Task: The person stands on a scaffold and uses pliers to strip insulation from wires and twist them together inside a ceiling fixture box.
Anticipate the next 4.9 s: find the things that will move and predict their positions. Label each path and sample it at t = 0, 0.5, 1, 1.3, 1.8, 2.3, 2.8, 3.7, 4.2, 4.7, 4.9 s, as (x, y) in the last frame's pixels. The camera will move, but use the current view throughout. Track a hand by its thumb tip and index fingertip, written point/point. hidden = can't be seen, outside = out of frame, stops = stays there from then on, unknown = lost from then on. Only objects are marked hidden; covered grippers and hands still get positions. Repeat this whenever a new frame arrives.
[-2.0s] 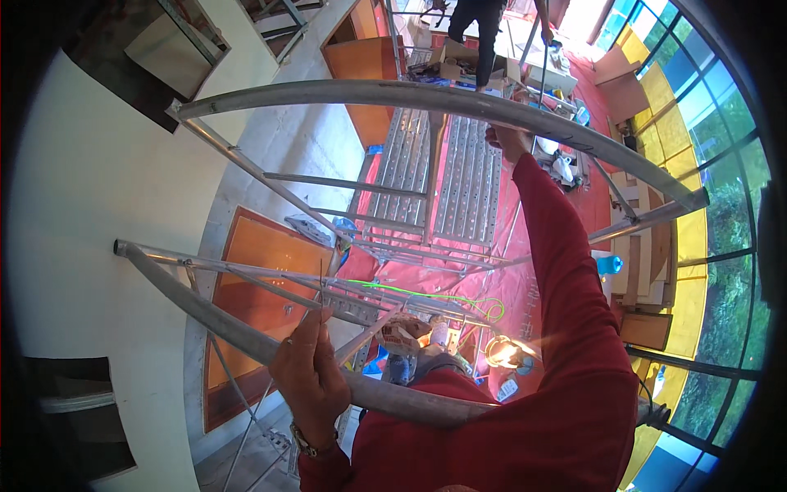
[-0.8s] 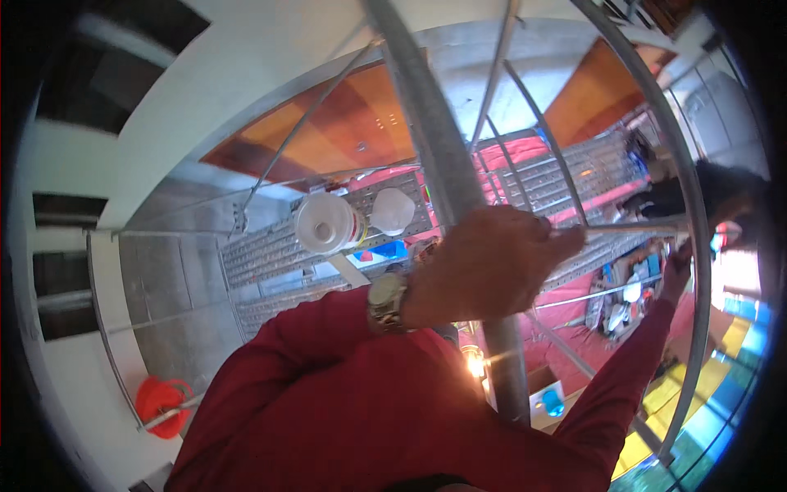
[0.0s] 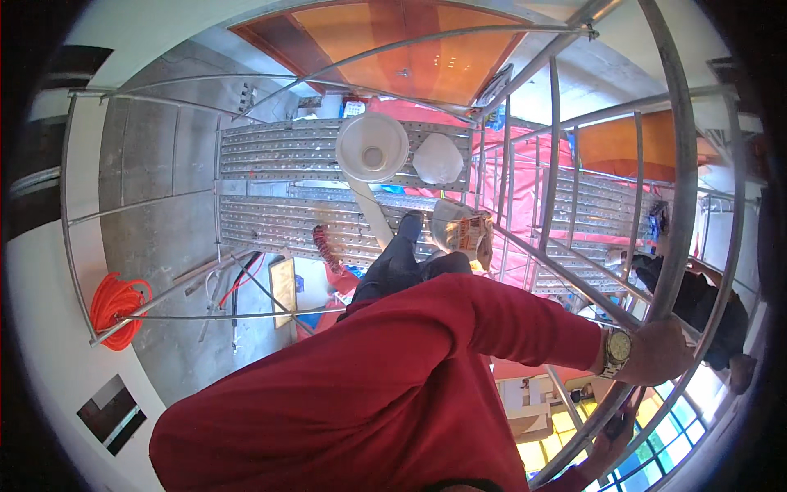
red-handled pliers: (627, 412) (650, 419) (651, 396) (652, 395) (634, 300) (511, 94) (209, 47) (108, 66) (125, 24) (107, 40) (123, 28)
thin metal wire: hidden hidden hidden hidden hidden (89, 170) (81, 138) (74, 104) (78, 89) (82, 99) (84, 95)
left hand: (667, 364)/(668, 356) (669, 358)/(670, 347) (675, 354)/(676, 344) (666, 351)/(680, 340) (253, 136)/(258, 119) (95, 174)/(99, 166) (82, 142)/(86, 134) (74, 107)/(77, 102) (75, 97)/(79, 92) (80, 105)/(84, 101) (81, 101)/(85, 97)
right hand: (632, 411)/(629, 401) (626, 432)/(624, 417) (626, 408)/(621, 399) (636, 392)/(633, 383) (615, 315)/(614, 307) (446, 101)/(461, 102) (181, 67)/(185, 63) (97, 71)/(97, 62) (110, 35)/(115, 32) (93, 49)/(100, 43) (111, 43)/(118, 31)

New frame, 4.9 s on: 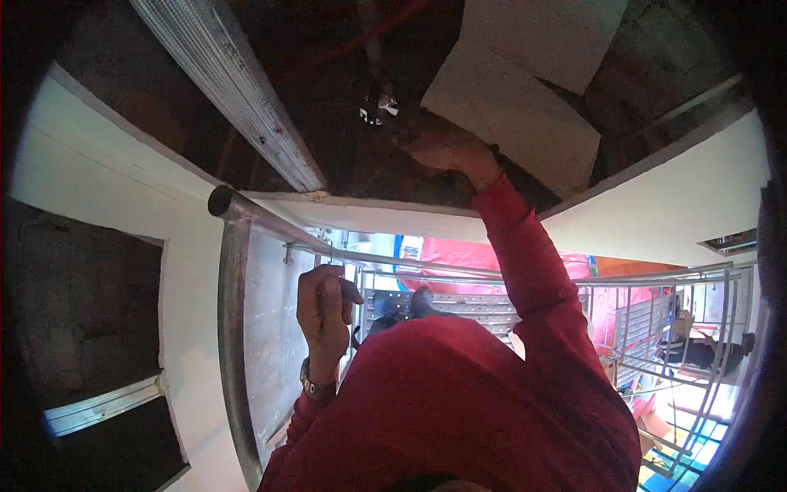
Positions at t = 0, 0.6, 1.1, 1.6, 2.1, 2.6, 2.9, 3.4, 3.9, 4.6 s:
red-handled pliers: (391, 113) (440, 160) hidden hidden hidden (453, 146) stops
thin metal wire: (331, 258) (328, 224) (390, 181) (451, 122) (473, 143) (455, 63) (479, 51) (508, 27) (495, 21) (488, 8)
left hand: (328, 280)/(339, 271) (331, 248)/(341, 235) (383, 207)/(395, 197) (433, 91)/(439, 81) (371, 81)/(366, 78) (452, 30)/(452, 26) (465, 22)/(468, 22) (502, 33)/(504, 21) (491, 15)/(493, 3) (483, 8)/(485, 2)
right hand: (393, 137)/(395, 115) (464, 158)/(474, 136) (443, 172)/(443, 165) (458, 148)/(443, 132) (483, 139)/(468, 118) (497, 68)/(490, 50) (486, 66)/(495, 47) (520, 37)/(516, 26) (502, 35)/(496, 33) (499, 17)/(494, 22)

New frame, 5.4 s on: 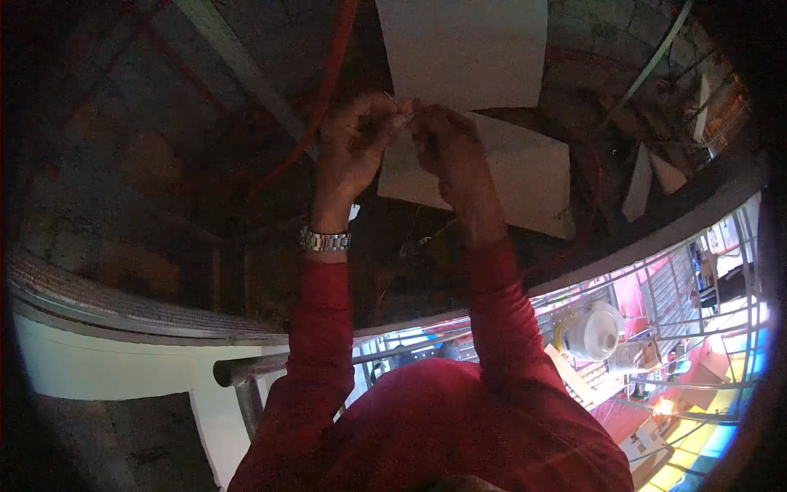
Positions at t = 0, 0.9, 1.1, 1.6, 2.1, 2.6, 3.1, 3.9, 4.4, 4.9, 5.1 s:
thin metal wire: (407, 113) (401, 128) (395, 129) (395, 127) (402, 127) (399, 133) (392, 131) (425, 130) (436, 128) (442, 121) (436, 113)
left hand: (404, 116)/(399, 111) (397, 119)/(396, 115) (394, 115)/(393, 114) (392, 124)/(388, 114) (401, 122)/(396, 115) (402, 122)/(395, 120) (400, 120)/(392, 117) (400, 124)/(406, 115) (423, 119)/(426, 124) (433, 132)/(430, 129) (441, 115)/(442, 112)
right hand: (416, 117)/(410, 120) (416, 146)/(411, 134) (412, 154)/(406, 135) (407, 145)/(404, 134) (407, 141)/(411, 127) (410, 147)/(408, 138) (405, 162)/(401, 143) (434, 129)/(427, 134) (441, 125)/(436, 133) (453, 133)/(451, 130) (452, 128)/(450, 120)

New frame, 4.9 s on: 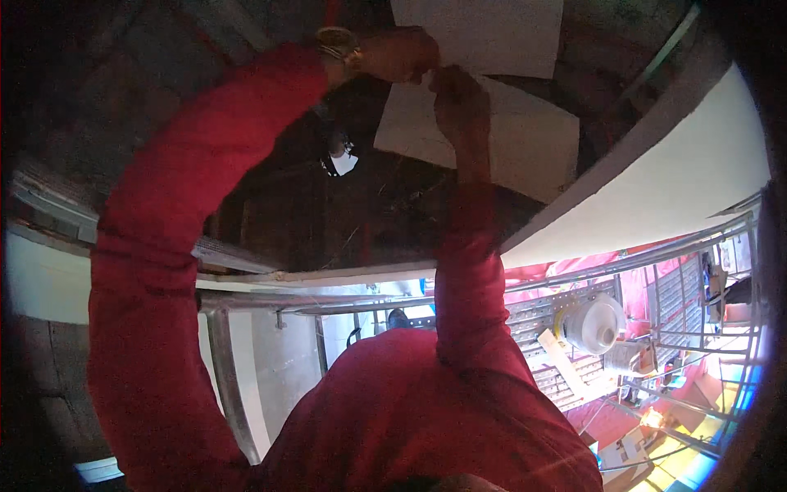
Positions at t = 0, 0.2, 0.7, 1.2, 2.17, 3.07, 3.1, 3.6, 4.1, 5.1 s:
thin metal wire: (433, 74) (428, 66) (446, 59) (444, 67) (414, 71) (418, 61) (424, 61) (405, 66) (381, 84) (384, 100)
left hand: (423, 83)/(421, 82) (435, 69)/(436, 67) (424, 46)/(423, 66) (438, 59)/(435, 58) (404, 65)/(419, 91) (391, 59)/(407, 40) (386, 59)/(400, 41) (376, 71)/(389, 69) (362, 80)/(363, 73) (365, 95)/(361, 89)
right hand: (443, 85)/(443, 83) (442, 80)/(441, 73) (445, 81)/(446, 64) (450, 70)/(436, 69) (429, 65)/(417, 72) (427, 76)/(427, 66) (427, 75)/(427, 65) (412, 94)/(412, 70) (403, 74)/(391, 86) (386, 115)/(397, 98)

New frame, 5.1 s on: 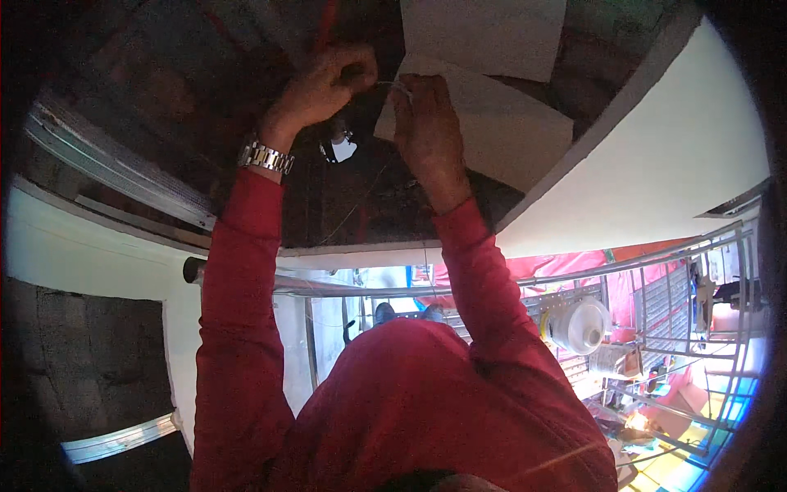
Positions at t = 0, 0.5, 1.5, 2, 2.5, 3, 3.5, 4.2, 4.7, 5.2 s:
red-handled pliers: (408, 186) (408, 186) hidden hidden (412, 190) (384, 148) (381, 190) (439, 205) (407, 270) (366, 198)
thin metal wire: (393, 84) (389, 81) (361, 124) (323, 144) (319, 127) (294, 120) (296, 104) (313, 111) (315, 127) (320, 126)
left hand: (376, 77)/(373, 72) (378, 78)/(374, 73) (344, 117)/(359, 108) (308, 148)/(323, 139) (325, 142)/(336, 129) (299, 142)/(306, 114) (292, 133)/(305, 104) (315, 138)/(320, 111) (324, 148)/(330, 137) (328, 154)/(322, 131)
right hand: (395, 97)/(405, 83) (404, 92)/(408, 85) (384, 121)/(378, 108) (390, 188)/(391, 177) (376, 189)/(373, 171) (400, 163)/(392, 158) (396, 206)/(398, 191) (435, 206)/(440, 197) (455, 304)/(413, 265) (382, 234)/(383, 199)

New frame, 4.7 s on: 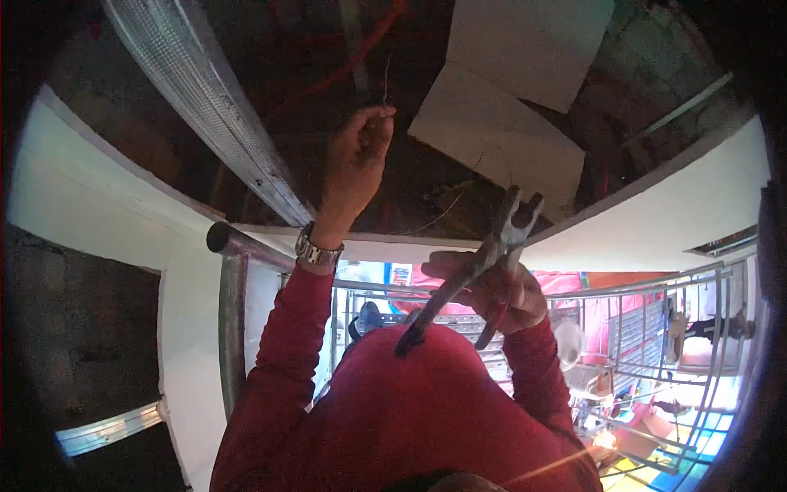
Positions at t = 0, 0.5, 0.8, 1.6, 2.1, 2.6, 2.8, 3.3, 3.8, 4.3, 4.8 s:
red-handled pliers: (489, 256) (453, 184) (424, 162) (404, 83) (413, 96) (431, 173) (410, 161) (405, 145) (386, 145) (376, 136) (426, 124)
thin metal wire: (385, 106) (387, 106) (384, 104) (382, 112) (394, 118) (374, 108) (376, 105) (374, 104) (359, 112) (351, 101) (364, 106)
left hand: (393, 128)/(395, 120) (391, 136)/(387, 113) (382, 139)/(384, 129) (384, 137)/(385, 134) (381, 139)/(387, 136) (381, 139)/(373, 132) (377, 134)/(373, 128) (373, 128)/(371, 126) (345, 124)/(363, 128) (333, 115)/(356, 113) (351, 128)/(366, 126)
right hand: (521, 292)/(477, 255) (445, 222)/(443, 190) (413, 196)/(415, 177) (387, 100)/(393, 104) (398, 118)/(400, 101) (419, 194)/(415, 168) (400, 195)/(399, 175) (394, 167)/(397, 161) (385, 164)/(372, 162) (394, 156)/(358, 155) (407, 124)/(397, 127)

